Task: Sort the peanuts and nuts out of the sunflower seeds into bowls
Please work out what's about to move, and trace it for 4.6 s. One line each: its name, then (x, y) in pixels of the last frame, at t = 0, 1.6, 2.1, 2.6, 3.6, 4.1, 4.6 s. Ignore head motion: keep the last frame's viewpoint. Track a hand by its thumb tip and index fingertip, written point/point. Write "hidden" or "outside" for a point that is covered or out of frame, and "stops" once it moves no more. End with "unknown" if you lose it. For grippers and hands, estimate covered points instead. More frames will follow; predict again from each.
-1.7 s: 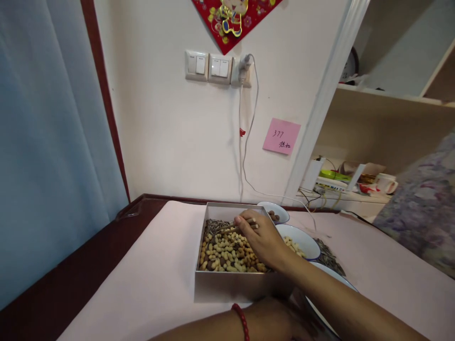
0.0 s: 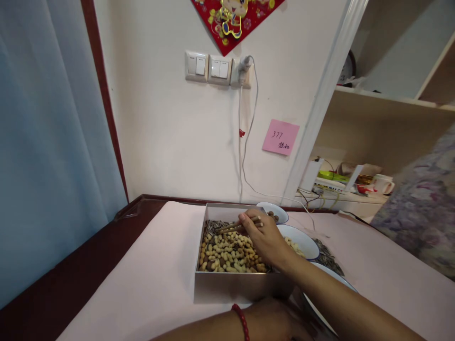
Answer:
pair of wooden chopsticks: (238, 225) (244, 231) (234, 231) (299, 230) (250, 226) (231, 224) (295, 224)
right hand: (238, 213)/(240, 227) (248, 221)/(248, 237) (233, 221)/(236, 236) (311, 223)/(299, 232) (259, 215)/(254, 228) (230, 211)/(233, 226) (310, 217)/(296, 222)

